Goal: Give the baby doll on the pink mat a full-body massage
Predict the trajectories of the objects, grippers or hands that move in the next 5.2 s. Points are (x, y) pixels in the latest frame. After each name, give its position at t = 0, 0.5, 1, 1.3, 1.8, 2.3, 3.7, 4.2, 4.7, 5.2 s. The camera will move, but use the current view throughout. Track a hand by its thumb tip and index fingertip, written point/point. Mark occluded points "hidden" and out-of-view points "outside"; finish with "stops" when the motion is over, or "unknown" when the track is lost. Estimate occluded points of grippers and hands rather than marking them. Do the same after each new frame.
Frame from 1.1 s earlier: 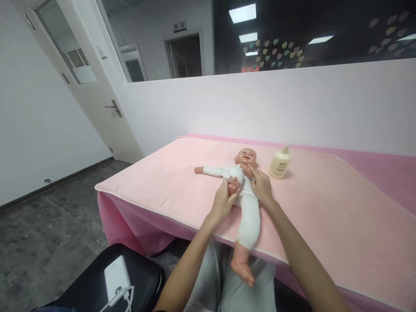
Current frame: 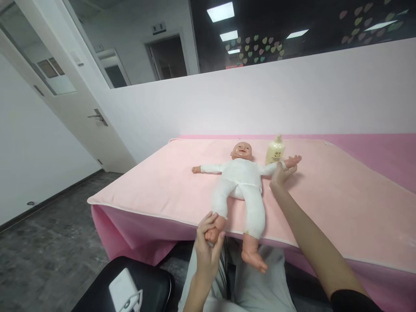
left hand: (220, 231)/(215, 227) (229, 185)/(223, 179) (212, 217)/(206, 211) (207, 224)/(204, 219) (229, 194)/(226, 189) (230, 200)/(225, 193) (239, 196)/(246, 190) (224, 226)/(230, 227) (220, 203)/(222, 203) (225, 189)/(228, 189)
right hand: (280, 163)/(295, 159) (255, 171)/(245, 160) (266, 161)/(277, 152) (285, 166)/(299, 164) (262, 163)/(270, 148) (256, 165)/(259, 153) (252, 169)/(252, 154) (276, 161)/(285, 156) (268, 161)/(279, 149) (256, 165)/(256, 155)

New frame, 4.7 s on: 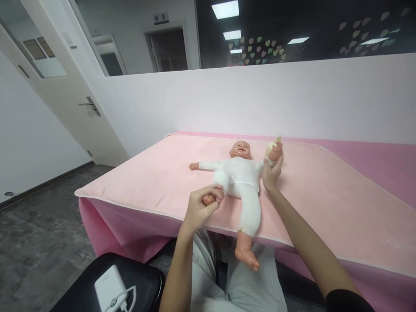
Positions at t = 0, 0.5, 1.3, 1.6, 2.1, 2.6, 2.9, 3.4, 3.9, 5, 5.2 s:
left hand: (218, 201)/(220, 200) (224, 187)/(227, 186) (218, 212)/(220, 211) (224, 180)/(226, 179) (224, 196)/(227, 197) (219, 220)/(222, 222) (225, 186)/(226, 186) (219, 209)/(223, 208) (217, 229)/(223, 225) (230, 182)/(234, 180) (229, 186)/(234, 175)
right hand: (267, 161)/(278, 150) (254, 165)/(255, 154) (278, 163)/(290, 160) (258, 166)/(260, 153) (257, 164)/(261, 151) unknown

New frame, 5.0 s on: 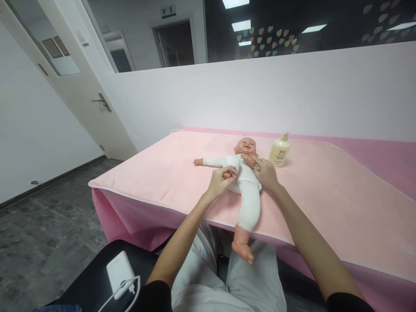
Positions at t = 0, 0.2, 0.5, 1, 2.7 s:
left hand: (233, 178)/(237, 176) (232, 182)/(237, 172) (217, 224)/(224, 210) (209, 216)/(215, 208) (220, 224)/(221, 233)
right hand: (257, 168)/(251, 156) (264, 159)/(270, 148) (285, 163)/(296, 160) (282, 160)/(295, 154) (284, 161)/(294, 155)

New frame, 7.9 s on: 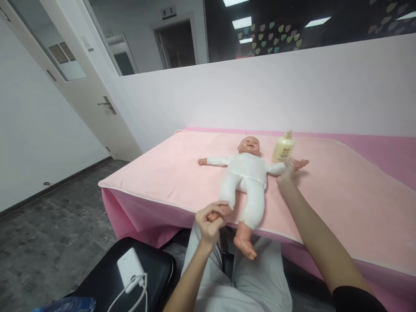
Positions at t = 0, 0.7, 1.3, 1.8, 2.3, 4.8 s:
left hand: (220, 218)/(225, 217) (232, 173)/(237, 171) (216, 222)/(225, 214) (222, 220)/(229, 221) (237, 163)/(241, 161) unknown

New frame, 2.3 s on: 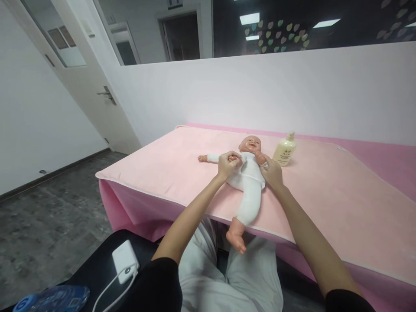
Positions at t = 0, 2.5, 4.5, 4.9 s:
right hand: (262, 167)/(261, 157) (243, 238)/(252, 233) (273, 213)/(288, 206) (252, 171)/(251, 173)

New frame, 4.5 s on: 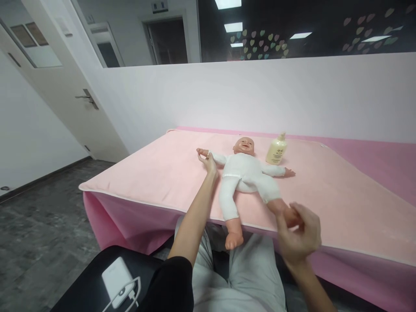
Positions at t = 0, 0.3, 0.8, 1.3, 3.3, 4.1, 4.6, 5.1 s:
left hand: (211, 151)/(202, 149) (234, 164)/(239, 155) (234, 161)/(236, 151) (207, 156)/(200, 154) (211, 155)/(203, 151) (234, 163)/(234, 154) (206, 156)/(211, 155) (210, 152)/(212, 150)
right hand: (276, 210)/(289, 202) (250, 171)/(249, 173) (252, 174)/(249, 175) (267, 230)/(265, 226) (275, 218)/(274, 214) (255, 170)/(252, 171) (274, 222)/(271, 218) (279, 215)/(279, 214)

